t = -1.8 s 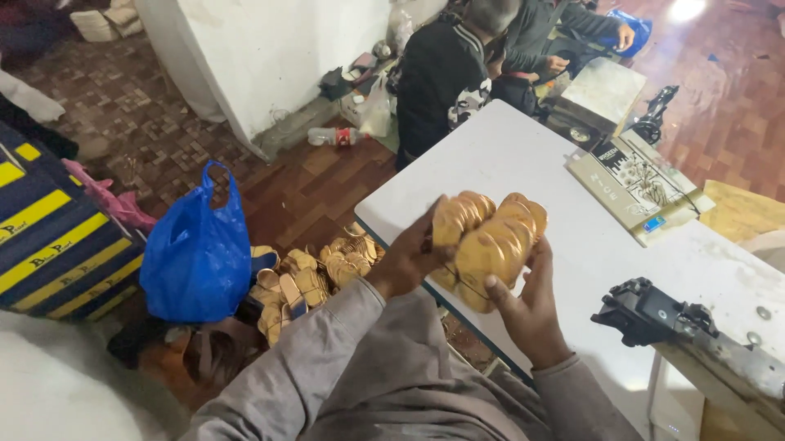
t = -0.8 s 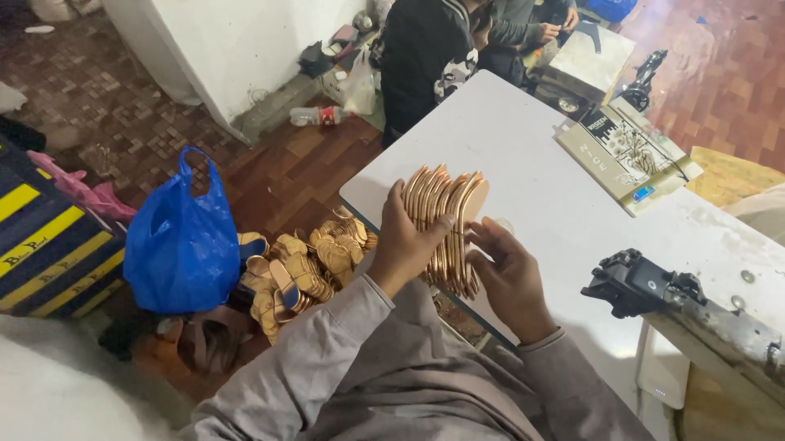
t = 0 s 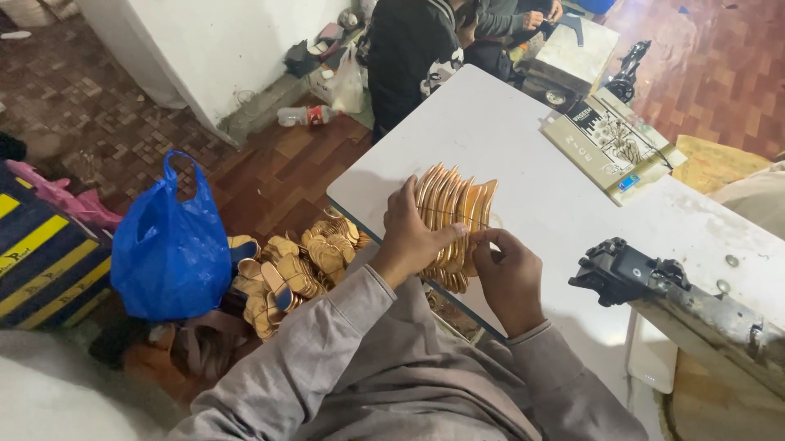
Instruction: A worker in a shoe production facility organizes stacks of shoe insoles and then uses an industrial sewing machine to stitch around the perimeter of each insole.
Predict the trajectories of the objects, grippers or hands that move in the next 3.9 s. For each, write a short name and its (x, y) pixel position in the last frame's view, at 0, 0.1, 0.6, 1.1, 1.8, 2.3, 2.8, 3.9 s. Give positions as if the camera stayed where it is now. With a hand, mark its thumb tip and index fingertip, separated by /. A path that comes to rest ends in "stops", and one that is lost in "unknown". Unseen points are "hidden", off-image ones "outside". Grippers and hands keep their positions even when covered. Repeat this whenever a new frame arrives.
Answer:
left hand: (467, 225)/(411, 176) (468, 224)/(411, 174) (457, 226)/(412, 176) (451, 224)/(415, 177) (443, 215)/(418, 178) (438, 213)/(417, 183) (441, 217)/(419, 184) (428, 231)/(412, 214)
right hand: (480, 245)/(471, 241) (467, 245)/(467, 239) (466, 251)/(476, 233) (450, 246)/(460, 237) (449, 252)/(460, 242) (436, 251)/(445, 240) (422, 252)/(436, 241) (435, 245)/(496, 195)

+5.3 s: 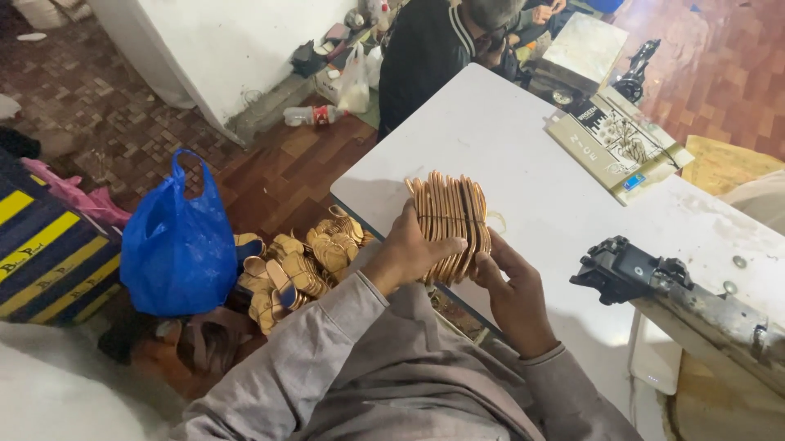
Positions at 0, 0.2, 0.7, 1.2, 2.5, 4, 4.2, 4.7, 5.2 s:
tied bundle of gold-edged insoles: (450, 224) (451, 225) (451, 228) (455, 226) (457, 220) (426, 230) (427, 227) (429, 236) (412, 215)
left hand: (476, 241)/(416, 199) (478, 238)/(417, 197) (464, 237)/(412, 199) (454, 237)/(411, 198) (442, 221)/(417, 203) (421, 230)/(413, 204) (396, 211)/(432, 212) (432, 241)/(429, 213) (426, 223)/(381, 187)
right hand: (480, 252)/(483, 225) (490, 258)/(484, 235) (473, 258)/(511, 237) (466, 264)/(479, 243) (443, 265)/(461, 241) (433, 245)/(469, 208) (470, 241)/(517, 219) (414, 278)/(455, 198) (437, 233)/(431, 210)

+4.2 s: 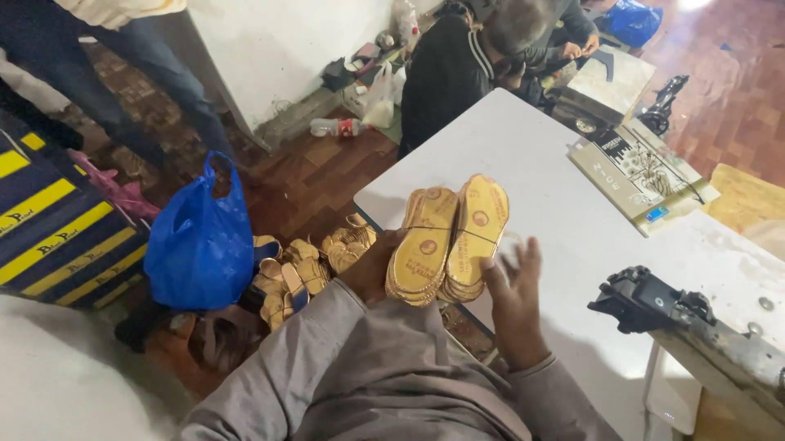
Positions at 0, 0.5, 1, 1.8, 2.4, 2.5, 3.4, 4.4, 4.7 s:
tied bundle of gold-edged insoles: (446, 241) (448, 250) (433, 229) (286, 302) hidden hidden hidden hidden hidden
large stack of white-edged yellow insoles: hidden hidden hidden hidden (448, 170) (443, 173) (397, 207) (525, 297) (544, 277)
left hand: (418, 223)/(452, 228) (451, 255)/(449, 228) (446, 237)/(403, 199) (298, 299)/(273, 283) (431, 194)/(383, 187) (431, 197)/(384, 192) (364, 209)/(345, 207) (569, 251)/(573, 248) (580, 255)/(604, 261)
right hand: (489, 258)/(536, 240) (431, 289)/(476, 215) (456, 248)/(451, 225) (456, 277)/(447, 271) (461, 213)/(512, 193) (449, 218)/(491, 193) (440, 216)/(451, 197) (504, 342)/(525, 307) (484, 297)/(482, 300)

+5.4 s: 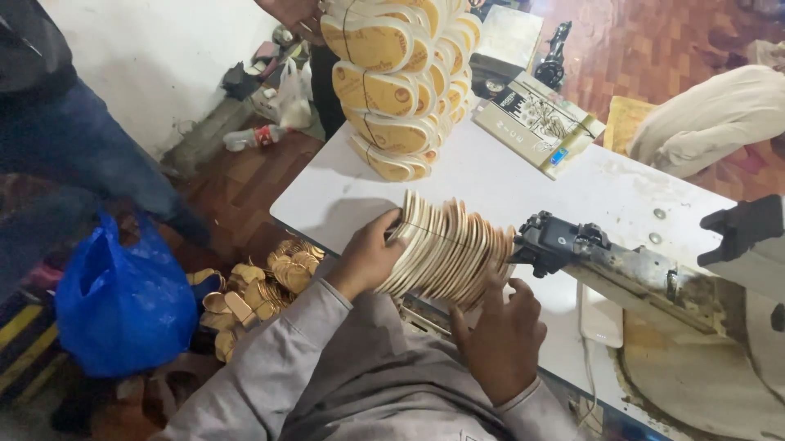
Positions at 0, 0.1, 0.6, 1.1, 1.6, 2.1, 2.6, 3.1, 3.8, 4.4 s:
large stack of white-edged yellow insoles: (446, 250) (452, 250) (477, 257) (483, 259) (440, 249) (430, 236) (415, 234) (403, 234) (410, 229) (389, 232)
left hand: (409, 238)/(400, 211) (423, 247)/(413, 214) (449, 221)/(428, 225) (465, 211)/(422, 190) (463, 221)/(396, 187) (445, 205)/(384, 180) (416, 204)/(398, 189) (399, 190)/(372, 188) (390, 193)/(385, 182) (388, 206)/(366, 183)
right hand: (450, 310)/(493, 265) (449, 312)/(491, 267) (406, 284)/(441, 273) (404, 300)/(418, 304) (405, 307)/(424, 314) (421, 325)/(440, 335) (434, 282)/(456, 254) (432, 242)/(430, 249) (408, 233)/(425, 240) (436, 241)/(463, 234)

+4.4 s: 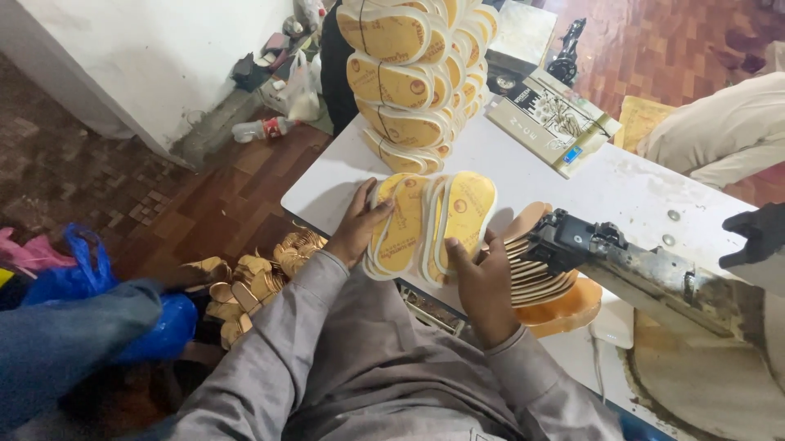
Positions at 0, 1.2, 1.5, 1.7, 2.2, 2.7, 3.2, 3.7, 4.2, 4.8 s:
large stack of white-edged yellow insoles: (399, 225) (428, 215) (428, 215) (428, 215) (428, 215) (428, 215) (427, 212) (420, 209) stops
stack of orange-backed insoles: (545, 277) (545, 277) (552, 281) (555, 285) (534, 296) (536, 280) (538, 287) stops
small stack of white-edged yellow insoles: (460, 223) (473, 206) (473, 206) (473, 206) (490, 252) (492, 254) (491, 250) (490, 248) (490, 250) hidden
left hand: (398, 199)/(376, 176) (473, 238)/(470, 237) (530, 293)/(524, 217) (528, 297)/(517, 220) (494, 269)/(489, 225) (484, 259)/(468, 232) (424, 211)/(433, 170) (454, 249)/(472, 225) (478, 265)/(465, 231) (459, 264)/(457, 242)
right hand: (447, 235)/(473, 229) (493, 336)/(486, 329) (542, 317)/(556, 336) (524, 285)/(558, 292) (508, 288)/(540, 296) (508, 286)/(530, 277) (548, 294)/(542, 281) (501, 278)/(516, 266) (494, 288)/(482, 271) (476, 287)/(462, 224)

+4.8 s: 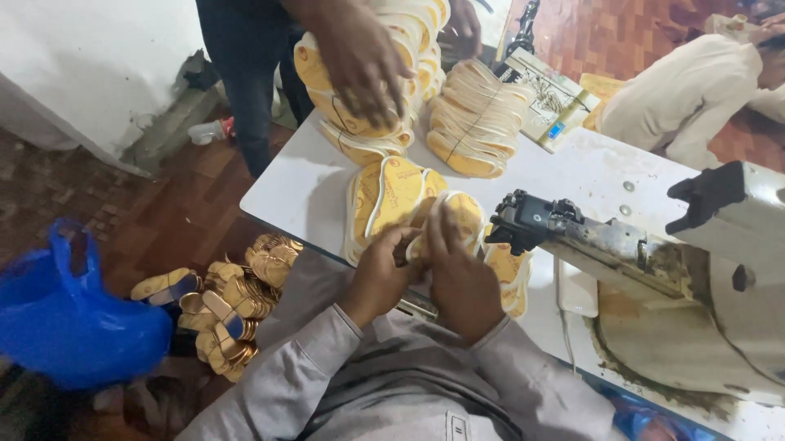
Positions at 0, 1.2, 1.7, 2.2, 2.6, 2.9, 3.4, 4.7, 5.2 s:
single white-edged yellow insole: (451, 228) (412, 250) (453, 280) (571, 290) (713, 378) outside outside outside outside
left hand: (427, 253)/(424, 231) (394, 191)/(404, 216) (465, 233)/(459, 208) (594, 263)/(594, 228) (762, 357)/(763, 322) outside outside outside outside
right hand: (446, 274)/(427, 213) outside outside/(754, 235) (673, 357)/(700, 305) outside outside outside outside outside

